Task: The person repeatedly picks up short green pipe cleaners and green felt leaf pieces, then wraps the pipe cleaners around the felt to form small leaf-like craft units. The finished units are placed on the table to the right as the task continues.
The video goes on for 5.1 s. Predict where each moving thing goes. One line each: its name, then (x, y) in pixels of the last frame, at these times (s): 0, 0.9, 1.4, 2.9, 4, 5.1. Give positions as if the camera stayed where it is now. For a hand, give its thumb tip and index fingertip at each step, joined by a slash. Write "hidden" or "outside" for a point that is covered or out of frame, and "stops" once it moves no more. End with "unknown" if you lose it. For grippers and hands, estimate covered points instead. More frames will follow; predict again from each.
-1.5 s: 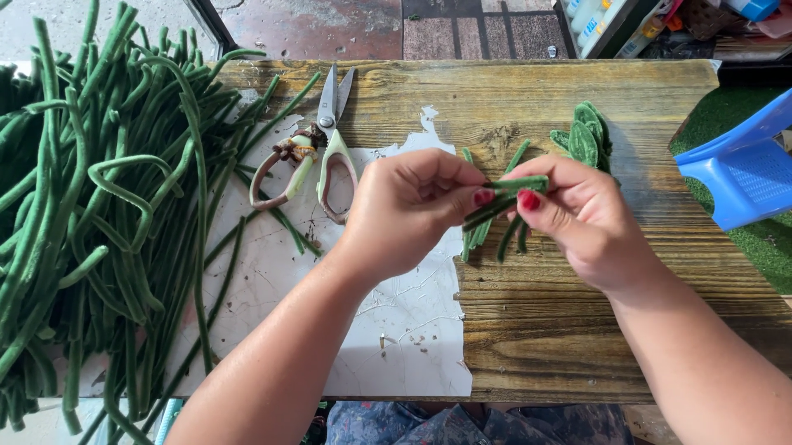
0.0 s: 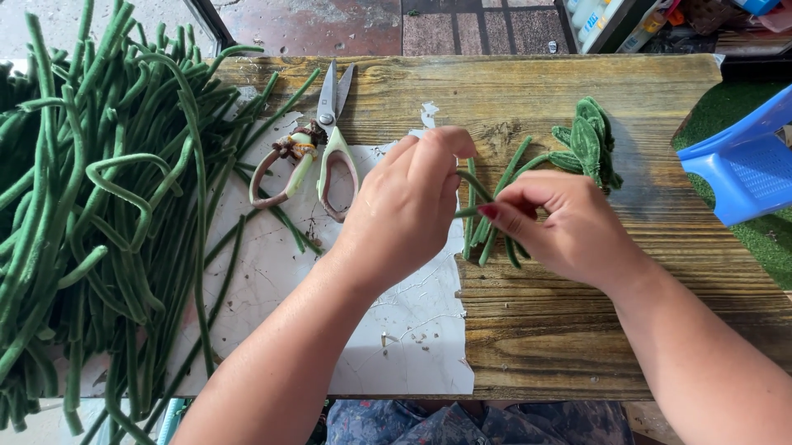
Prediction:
folded green pipe cleaner leaf: (491, 210) (490, 187) (485, 212) (498, 218) (505, 234) (533, 224)
left hand: (441, 173)/(462, 155) (485, 194)/(479, 176) (465, 179)/(470, 199) (511, 233)/(503, 262) (509, 261)/(504, 297) (516, 257)/(503, 291)
right hand: (486, 216)/(497, 228) (499, 195)/(500, 188) (476, 232)/(467, 229) (510, 192)/(511, 204) (521, 205)/(513, 218) (491, 219)/(489, 275)

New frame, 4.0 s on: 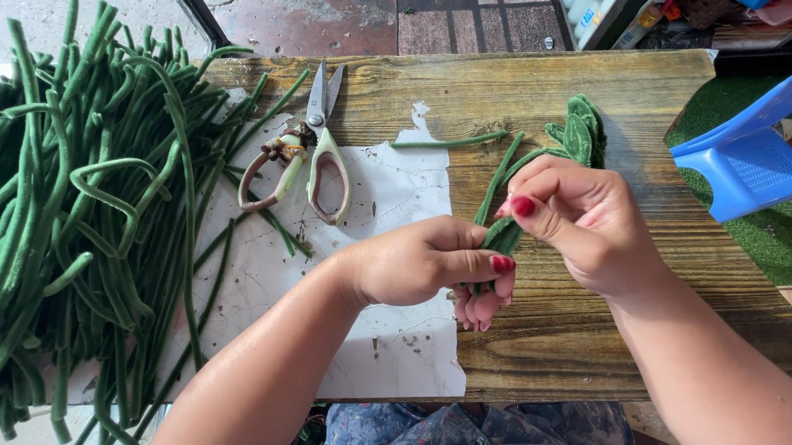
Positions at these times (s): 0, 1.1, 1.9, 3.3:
folded green pipe cleaner leaf: (501, 235) (530, 225) (569, 195) (581, 196)
left hand: (506, 262)/(501, 299) (512, 258)/(500, 292) (500, 229)/(514, 185) (497, 218)/(524, 216)
right hand: (517, 205)/(509, 218) (486, 220)/(486, 277) (529, 177)/(508, 199) (560, 188)/(528, 201)

